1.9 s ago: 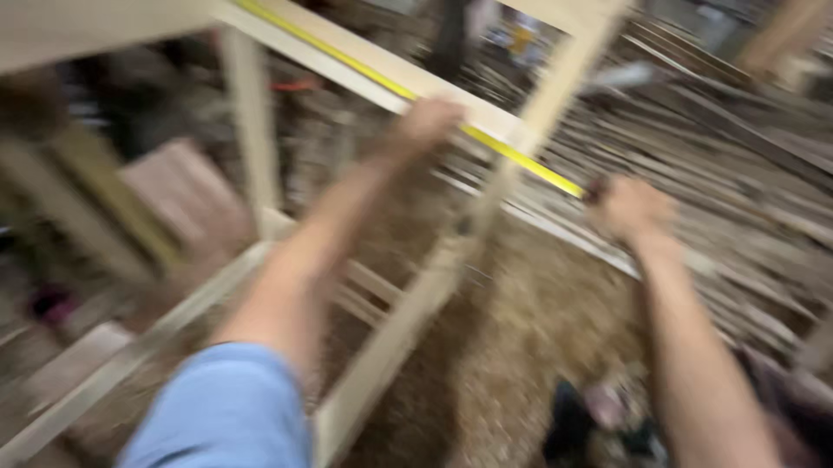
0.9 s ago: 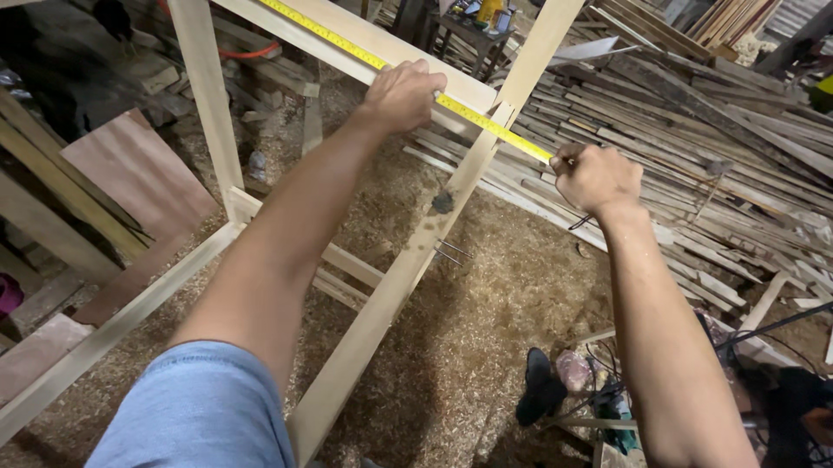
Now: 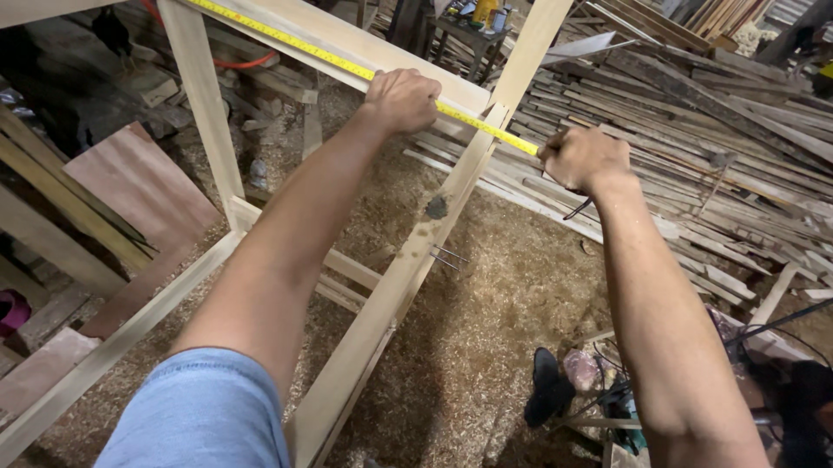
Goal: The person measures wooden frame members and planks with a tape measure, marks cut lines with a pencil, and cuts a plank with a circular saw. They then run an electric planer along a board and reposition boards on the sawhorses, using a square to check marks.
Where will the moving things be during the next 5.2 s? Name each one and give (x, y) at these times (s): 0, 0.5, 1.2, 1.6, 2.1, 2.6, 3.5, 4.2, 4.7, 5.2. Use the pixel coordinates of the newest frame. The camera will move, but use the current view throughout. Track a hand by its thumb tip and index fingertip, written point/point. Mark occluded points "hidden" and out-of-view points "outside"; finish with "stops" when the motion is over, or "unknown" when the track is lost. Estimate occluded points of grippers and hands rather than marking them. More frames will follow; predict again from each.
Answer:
yellow tape measure: (547, 151) (548, 151) (551, 154) (552, 153) (556, 178) (557, 273) outside outside outside outside
left hand: (425, 104)/(431, 106) (421, 103)/(429, 109) (427, 105)/(435, 109) (432, 104)/(437, 106) (428, 116)/(431, 116) (421, 182)/(429, 183) outside unknown
right hand: (547, 155)/(542, 157) (546, 154)/(544, 159) (546, 158)/(546, 161) (548, 157)/(547, 156) (546, 186)/(552, 178) (557, 279)/(554, 273) outside outside outside outside

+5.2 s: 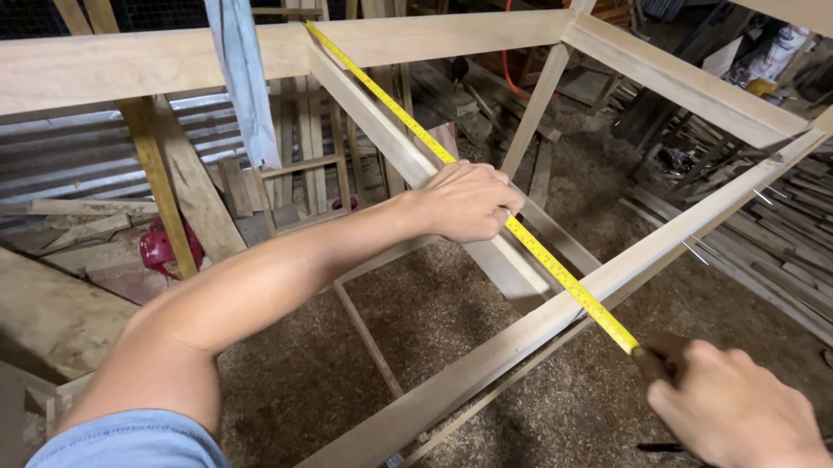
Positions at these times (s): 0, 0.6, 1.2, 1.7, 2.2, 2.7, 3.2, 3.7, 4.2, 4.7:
yellow tape measure: (648, 358) (632, 342) (636, 348) (638, 339) (632, 353) (625, 339) (624, 334) stops
orange pencil: hidden hidden hidden hidden hidden hidden hidden (727, 260) (652, 234) (619, 237)
left hand: (489, 210)/(490, 212) (498, 228)/(500, 232) (516, 239)/(509, 240) (547, 260)/(531, 272) (546, 264)/(524, 267) (548, 262)/(529, 262) (550, 265)/(535, 269) (545, 262)/(520, 267) (540, 262)/(512, 265) (538, 261)/(507, 263)
right hand: (655, 375)/(656, 362) (642, 364)/(646, 341) (653, 375)/(675, 381) (646, 358)/(641, 348) (616, 315)/(606, 303) (617, 303)/(601, 292) (599, 284)/(593, 292) (702, 250)/(679, 232) (628, 235)/(620, 219) (599, 233)/(588, 246)

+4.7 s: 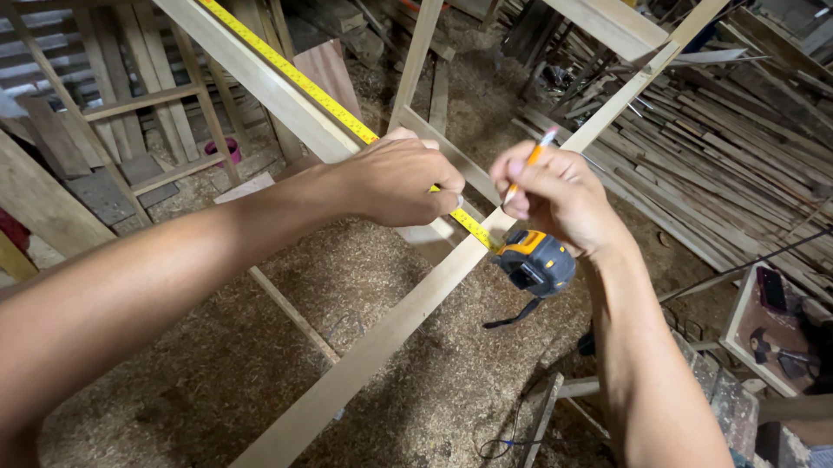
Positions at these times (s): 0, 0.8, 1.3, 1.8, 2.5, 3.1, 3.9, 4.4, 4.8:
yellow tape measure: (535, 261) (532, 261) (530, 260) (528, 263) (508, 247) (510, 235) (695, 443) outside outside
orange pencil: (528, 165) (494, 188) (492, 188) (495, 188) hidden hidden hidden hidden hidden
left hand: (446, 200)/(413, 207) (441, 200)/(414, 208) (438, 200)/(414, 208) (441, 200)/(416, 206) (444, 185)/(431, 201) (393, 164)/(377, 171) (680, 324)/(684, 319) (570, 451)/(561, 461) (455, 439)/(464, 421)
right hand: (508, 163)/(497, 178) (481, 195)/(480, 205) (477, 196)/(477, 209) (487, 192)/(481, 201) (488, 260)/(507, 238) (508, 262)/(527, 231) (702, 426)/(676, 418) outside outside

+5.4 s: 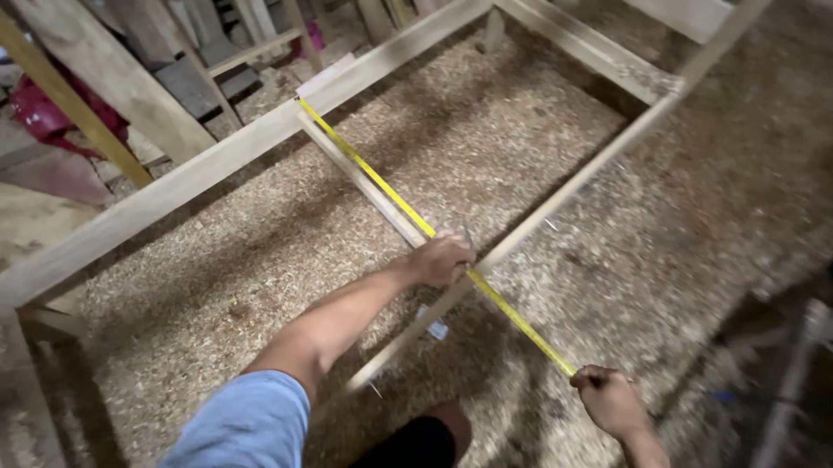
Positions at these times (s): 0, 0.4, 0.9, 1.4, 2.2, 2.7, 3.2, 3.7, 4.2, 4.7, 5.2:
yellow tape measure: (582, 380) (519, 320) (508, 313) (498, 306) (501, 303) (500, 304) (499, 297) (496, 295) (526, 322) (666, 451) outside
left hand: (469, 267)/(476, 265) (450, 249)/(452, 248) (436, 242)/(447, 240) (434, 240)/(443, 231) (429, 240)/(428, 243) (431, 240)/(429, 241) (439, 246)/(439, 248) (442, 248)/(440, 250) (494, 279)/(493, 277) (658, 370)/(648, 363) outside
right hand: (578, 377)/(571, 378) (521, 314)/(520, 316) (514, 312)/(514, 313) (497, 298)/(503, 293) (506, 306)/(504, 304) (504, 306)/(502, 303) (501, 299)/(497, 296) (495, 295)/(494, 292) (526, 313)/(523, 322) (666, 441)/(652, 431) outside

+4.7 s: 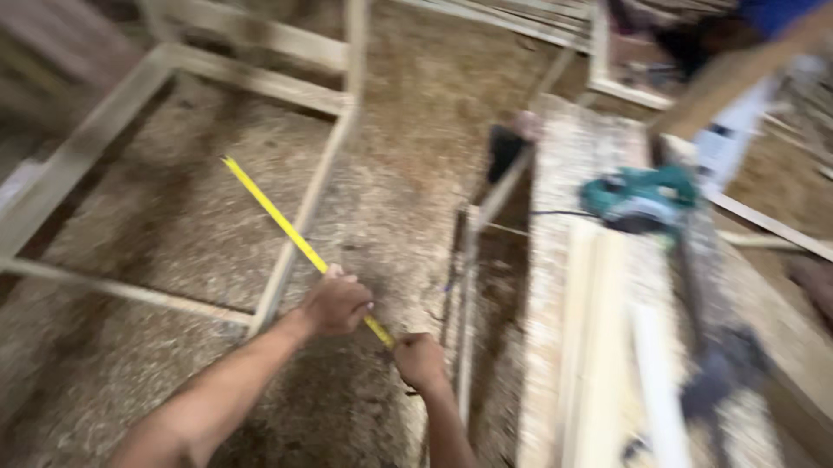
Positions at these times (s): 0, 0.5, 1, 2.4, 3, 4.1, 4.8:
yellow tape measure: (400, 347) (523, 436) outside outside outside hidden hidden
left hand: (371, 308)/(365, 307) (491, 325)/(492, 322) (581, 449)/(568, 443) (650, 451)/(639, 452) outside unknown
right hand: (401, 341)/(398, 340) (517, 426)/(511, 421) outside outside outside unknown

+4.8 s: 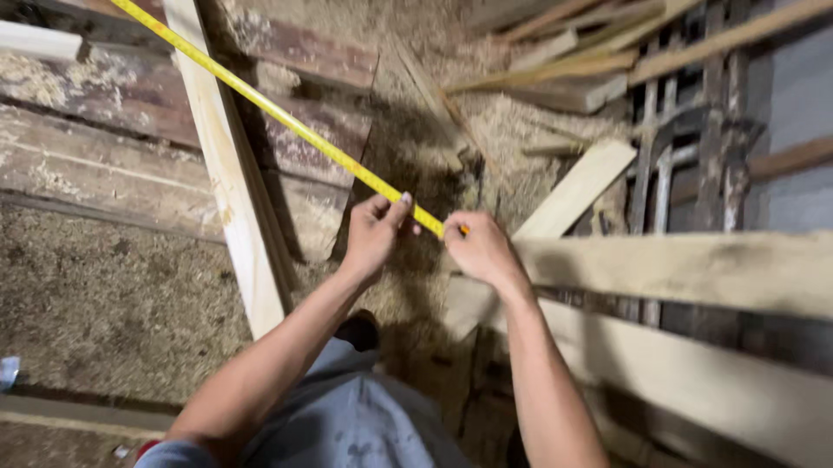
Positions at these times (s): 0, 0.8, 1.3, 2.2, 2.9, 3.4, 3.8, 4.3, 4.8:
yellow tape measure: (456, 233) (461, 13) outside outside outside outside outside outside outside
left hand: (407, 197)/(413, 214) outside outside outside outside outside outside outside outside
right hand: (450, 229)/(446, 231) (454, 8)/(453, 20) outside outside outside outside outside outside outside

